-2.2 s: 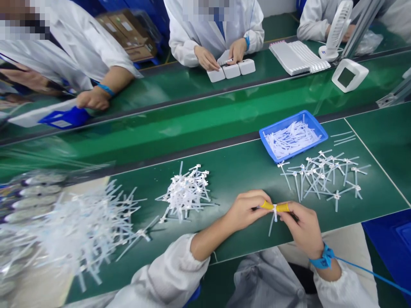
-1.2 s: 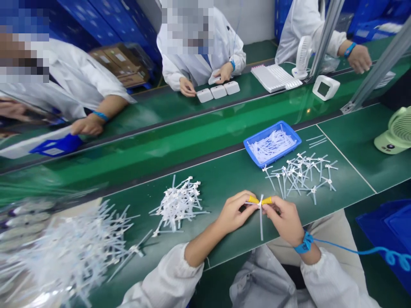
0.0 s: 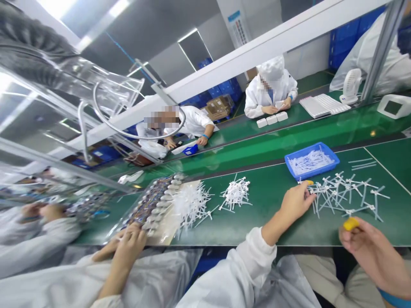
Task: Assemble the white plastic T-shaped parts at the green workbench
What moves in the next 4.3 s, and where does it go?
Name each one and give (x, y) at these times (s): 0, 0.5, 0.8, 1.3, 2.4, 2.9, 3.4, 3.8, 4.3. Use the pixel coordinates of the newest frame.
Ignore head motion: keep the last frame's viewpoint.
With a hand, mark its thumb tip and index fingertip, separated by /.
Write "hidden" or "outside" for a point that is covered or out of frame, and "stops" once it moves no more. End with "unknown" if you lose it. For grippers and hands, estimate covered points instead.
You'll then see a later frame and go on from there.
left hand: (316, 197)/(314, 189) (316, 208)/(301, 180) (330, 217)/(310, 180) (345, 232)/(323, 185) (359, 223)/(339, 174) unknown
right hand: (361, 223)/(347, 230) (404, 199)/(393, 191) (359, 187)/(362, 177) (341, 183)/(338, 179) (335, 176)/(328, 176) unknown

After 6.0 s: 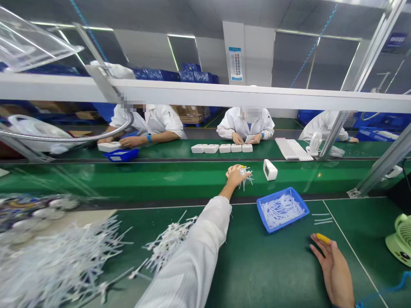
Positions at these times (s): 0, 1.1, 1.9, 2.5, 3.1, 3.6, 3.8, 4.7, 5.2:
bunch of white T-shaped parts: (245, 175) (279, 187) stops
white plastic T-shaped part: hidden hidden hidden hidden hidden hidden hidden (261, 261) (266, 282)
white plastic T-shaped part: hidden hidden hidden hidden hidden hidden hidden (296, 258) (281, 270)
left hand: (250, 173)/(244, 169) (187, 235)/(190, 214) (187, 208)/(173, 216) (219, 209)/(202, 217) (244, 245)/(244, 237) (269, 270)/(276, 266) (265, 266)/(275, 266) (260, 262)/(263, 259) (266, 277)/(270, 275)
right hand: (332, 240)/(317, 237) (326, 240)/(317, 239) (321, 241)/(312, 240) (319, 241)/(310, 239) (319, 242)/(310, 240) (318, 241)/(311, 241) (307, 250)/(302, 246) (300, 255)/(295, 258) (286, 263)/(284, 274)

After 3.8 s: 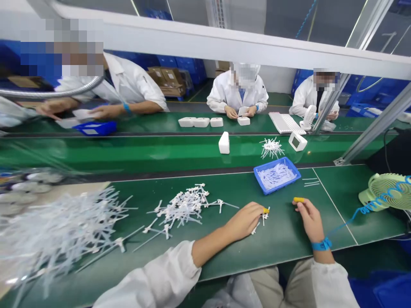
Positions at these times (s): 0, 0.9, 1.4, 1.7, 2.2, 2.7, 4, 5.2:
white plastic T-shaped part: hidden (258, 213) (263, 227) (261, 224) (264, 227) (265, 228) (250, 218) (264, 232)
white plastic T-shaped part: hidden (287, 209) (274, 219) (272, 221) (285, 210) stops
left hand: (261, 217)/(270, 216) (257, 213)/(260, 212) (263, 223)/(266, 223) (260, 223)/(266, 223) (264, 227)/(264, 228) (261, 226)/(265, 226) (254, 211)/(253, 215) (262, 233)/(261, 234)
right hand: (296, 204)/(292, 202) (291, 207)/(286, 210) (279, 214)/(277, 222) (277, 216)/(273, 217) (289, 209)/(282, 211) (273, 181)/(273, 177) (276, 178)/(274, 177) (282, 188)/(279, 185)

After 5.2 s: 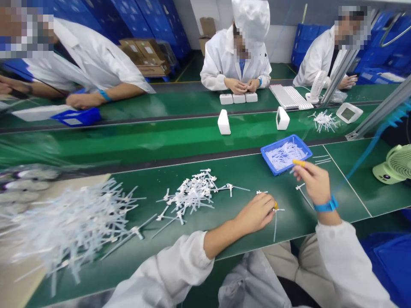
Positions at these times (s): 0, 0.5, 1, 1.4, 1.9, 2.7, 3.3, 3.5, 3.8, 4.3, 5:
short translucent plastic tube: (295, 169) (281, 209) (282, 209) (282, 209) (280, 210) hidden hidden hidden hidden hidden hidden
left hand: (275, 212)/(274, 213) (272, 213)/(274, 209) (274, 213)/(272, 210) (275, 213)/(272, 210) (274, 214)/(273, 209) (275, 213)/(273, 208) (276, 211)/(273, 206) (276, 211)/(273, 207) (277, 213)/(274, 207) (275, 211)/(275, 208) (274, 204)/(273, 205)
right hand: (294, 167)/(290, 165) (280, 209)/(278, 211) (279, 209)/(277, 211) (280, 210)/(278, 211) (279, 211)/(277, 214) (277, 210)/(275, 215) (277, 209)/(277, 211) (277, 209)/(278, 213) (278, 208)/(280, 216) (287, 204)/(284, 203) (277, 203)/(275, 206)

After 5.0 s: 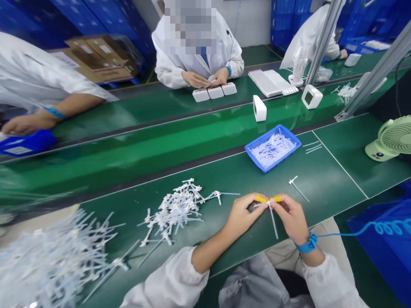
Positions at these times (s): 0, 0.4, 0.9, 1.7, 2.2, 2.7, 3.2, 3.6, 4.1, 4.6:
white plastic T-shaped part: (270, 205) (269, 206) (270, 205) (300, 184) (318, 171) stops
white plastic T-shaped part: (292, 182) (292, 182) (292, 182) (292, 182) (292, 182) (284, 188) (269, 211) stops
short translucent plastic tube: hidden hidden hidden hidden hidden hidden hidden hidden (283, 167) (276, 207)
left hand: (267, 204)/(266, 205) (267, 203)/(265, 208) (267, 205)/(265, 208) (266, 206)/(269, 209) (267, 206)/(269, 211) (267, 206)/(270, 208) (269, 209)/(271, 212) (269, 209)/(271, 213) (272, 213)/(272, 210) (270, 213)/(270, 208)
right hand: (270, 203)/(269, 206) (271, 203)/(270, 210) (270, 203)/(267, 201) (320, 175)/(315, 170) (322, 170)/(315, 167) (288, 187)/(285, 191) (280, 171)/(273, 173) (269, 153)/(266, 154) (282, 169)/(284, 165) (277, 207)/(275, 209)

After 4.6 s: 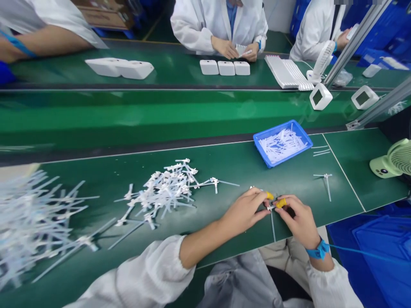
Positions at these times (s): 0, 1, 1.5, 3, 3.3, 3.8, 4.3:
white plastic T-shaped part: (270, 210) (270, 211) (269, 211) (272, 205) (268, 201) stops
left hand: (268, 210)/(269, 205) (270, 210)/(268, 205) (270, 210)/(268, 206) (268, 207)/(271, 205) (265, 200)/(265, 200) stops
right hand: (278, 207)/(275, 208) (275, 209)/(271, 211) (274, 210)/(271, 212) (290, 199)/(280, 198) (274, 200)/(267, 202) (272, 200)/(268, 201) (271, 202)/(268, 202)

